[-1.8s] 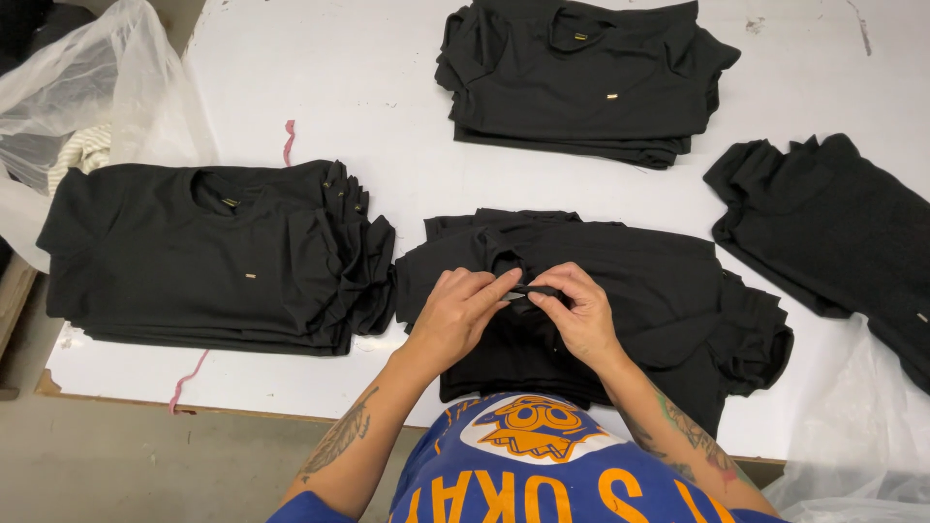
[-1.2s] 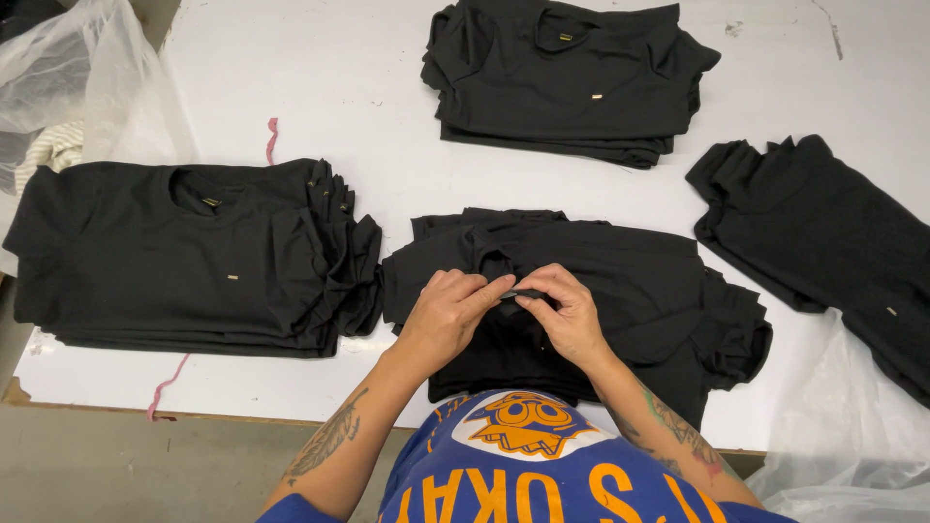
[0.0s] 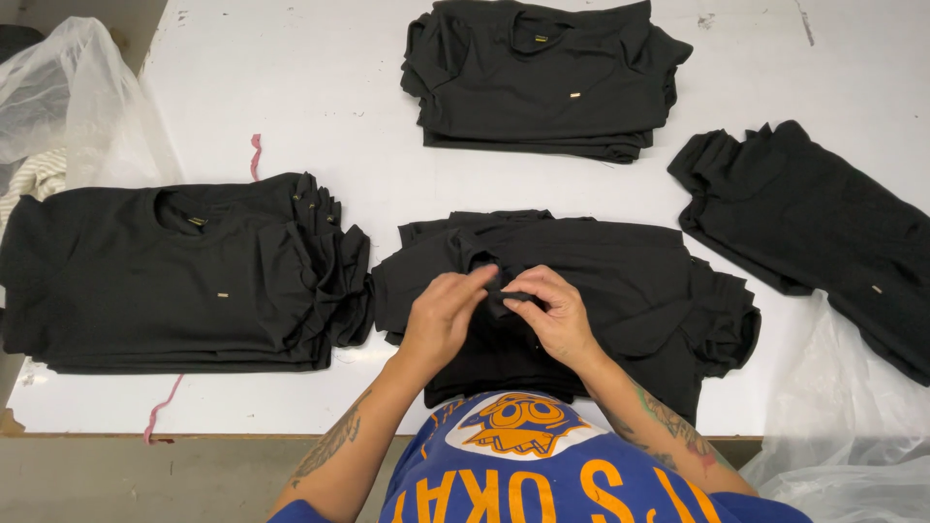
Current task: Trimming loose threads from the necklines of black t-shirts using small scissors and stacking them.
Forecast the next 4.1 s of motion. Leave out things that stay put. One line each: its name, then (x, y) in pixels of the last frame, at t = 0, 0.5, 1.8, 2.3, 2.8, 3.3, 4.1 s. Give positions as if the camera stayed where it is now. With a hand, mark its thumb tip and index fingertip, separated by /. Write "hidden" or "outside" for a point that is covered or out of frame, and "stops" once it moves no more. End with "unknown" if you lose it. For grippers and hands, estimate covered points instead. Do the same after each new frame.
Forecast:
small black thread scissors: (485, 309) (470, 316) (487, 312) (480, 307) (494, 306) (504, 299) (495, 292)
left hand: (486, 297)/(497, 271) (494, 305)/(496, 295) (496, 300)/(500, 293) (497, 300)/(502, 295) (500, 298)/(502, 295) (496, 301)/(503, 270) (495, 296)/(504, 265)
right hand: (506, 301)/(503, 291) (518, 293)/(512, 291) (521, 294)/(513, 296) (521, 287)/(521, 282) (522, 293)/(514, 290) (515, 293)/(519, 284) (511, 302)/(512, 294)

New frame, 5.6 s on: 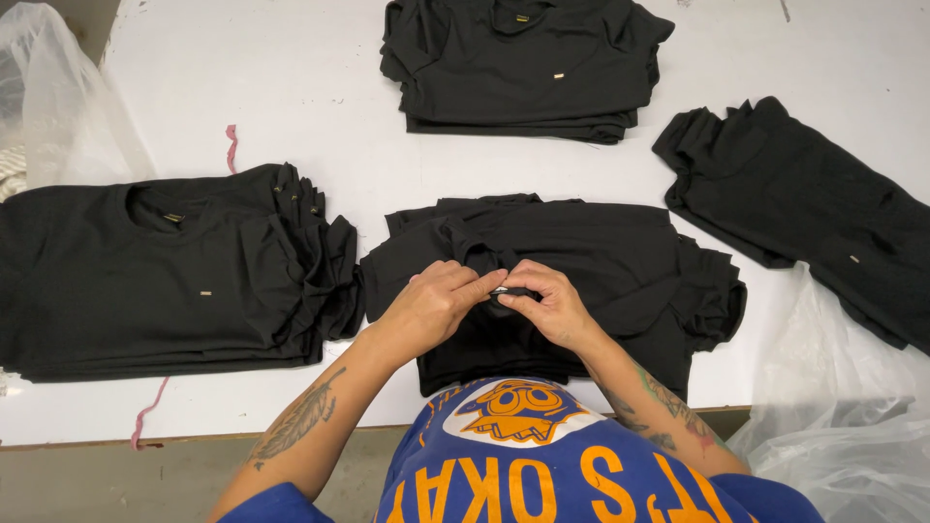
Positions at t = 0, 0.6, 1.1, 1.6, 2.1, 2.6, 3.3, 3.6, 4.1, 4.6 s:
black t-shirt: (516, 320) (517, 320) (519, 320) (524, 322) (562, 304) (566, 289) (561, 323) (555, 326) (547, 320) (543, 321)
small black thread scissors: (497, 291) (495, 291) (499, 291) (478, 288) hidden hidden (551, 259) (555, 265) (544, 242) (534, 242)
left hand: (484, 298)/(501, 278) (485, 299)/(503, 271) (486, 297)/(507, 275) (500, 286)/(502, 262) (484, 293)/(492, 260) unknown
right hand: (500, 296)/(493, 290) (503, 295)/(495, 285) (502, 296)/(498, 289) (517, 289)/(517, 277) (688, 302)/(688, 276) (618, 285)/(630, 277) (600, 277)/(589, 279) (598, 270)/(591, 276) (583, 260)/(570, 259) (577, 262)/(565, 262)

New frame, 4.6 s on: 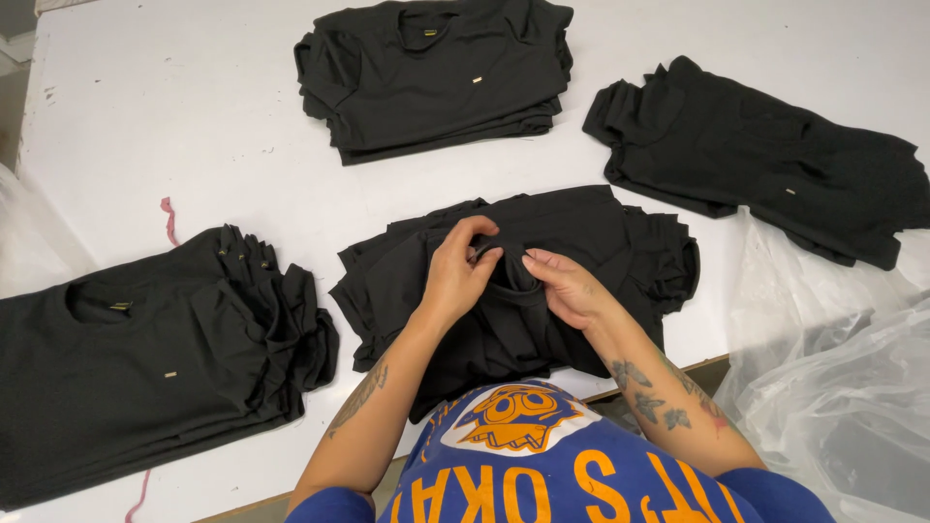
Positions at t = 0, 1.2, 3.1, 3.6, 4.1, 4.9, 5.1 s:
black t-shirt: (506, 323) (505, 329) (544, 254) (565, 239) (534, 137) (510, 298) (514, 299)
small black thread scissors: (477, 251) (462, 270) hidden hidden hidden hidden (463, 227)
left hand: (497, 253)/(497, 231) (474, 266)/(476, 257) unknown
right hand: (528, 258)/(518, 261) (511, 267)/(508, 266) (598, 219)/(585, 241) (719, 193)/(695, 201) outside (546, 250)/(587, 219) (565, 243)/(573, 236)

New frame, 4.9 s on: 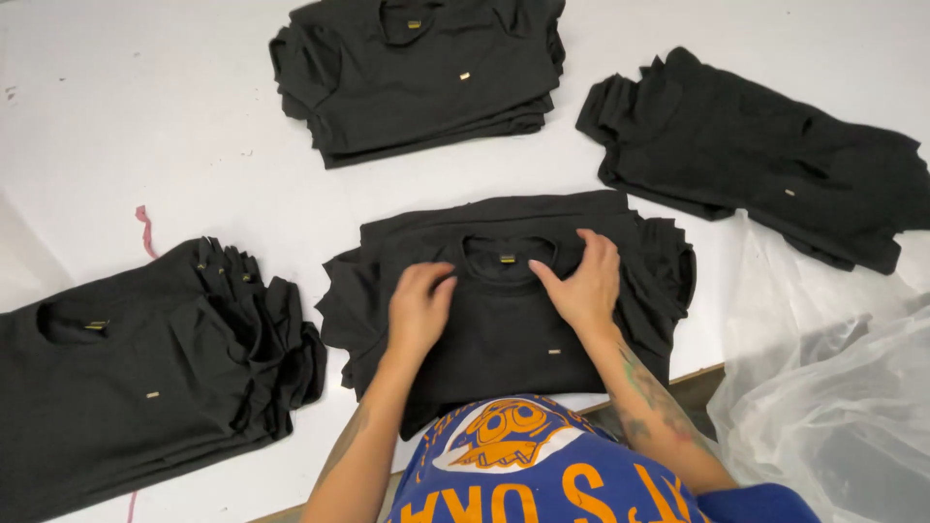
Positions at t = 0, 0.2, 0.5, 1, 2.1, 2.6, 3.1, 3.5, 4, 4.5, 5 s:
small black thread scissors: hidden (457, 239) (441, 239) (440, 237) (535, 237) (522, 242) (519, 246) (518, 248) (520, 248) (524, 277) (527, 285)
left hand: (448, 277)/(447, 265) (467, 245)/(460, 232) (454, 239)/(451, 237) (453, 238)/(451, 238) (553, 248)/(552, 240) (540, 252)/(544, 254) (542, 260)/(543, 260) (548, 271)/(545, 265) (538, 260)/(546, 244) (544, 276)/(545, 271) (539, 281)/(540, 275)
right hand: (543, 265)/(585, 233) (562, 253)/(570, 246) (579, 245)/(577, 244) (572, 245)/(572, 247) (560, 251)/(570, 240) (569, 255)/(568, 250) (569, 256)/(569, 252) (558, 257)/(554, 253) (563, 260)/(558, 262) (566, 264)/(562, 267) (562, 275)/(557, 275)

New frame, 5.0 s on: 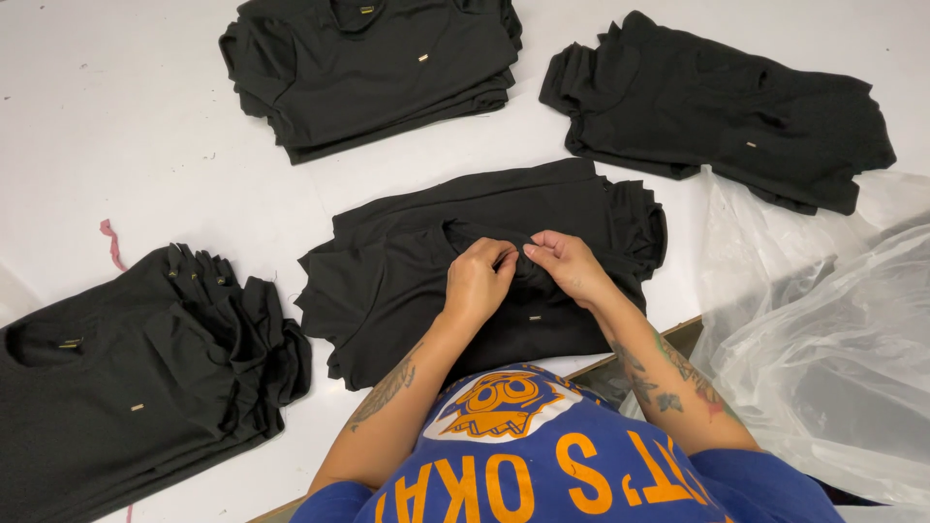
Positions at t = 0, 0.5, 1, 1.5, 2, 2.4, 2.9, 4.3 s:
small black thread scissors: (500, 261) (489, 260) (481, 264) (491, 268) (497, 271) (493, 272) (492, 269) (480, 282)
left hand: (511, 256)/(512, 250) (496, 254)/(501, 250) (505, 264)/(507, 256) (496, 262)/(500, 257) (502, 267)/(505, 259) (499, 267)/(502, 261) (500, 273)/(497, 253) (501, 277)/(497, 265)
right hand: (535, 249)/(530, 250) (532, 252)/(526, 251) (522, 254)/(521, 256) (522, 258)/(518, 259) (518, 258)/(520, 262) (518, 260)/(514, 262) (523, 254)/(516, 256) (519, 261)/(514, 263)

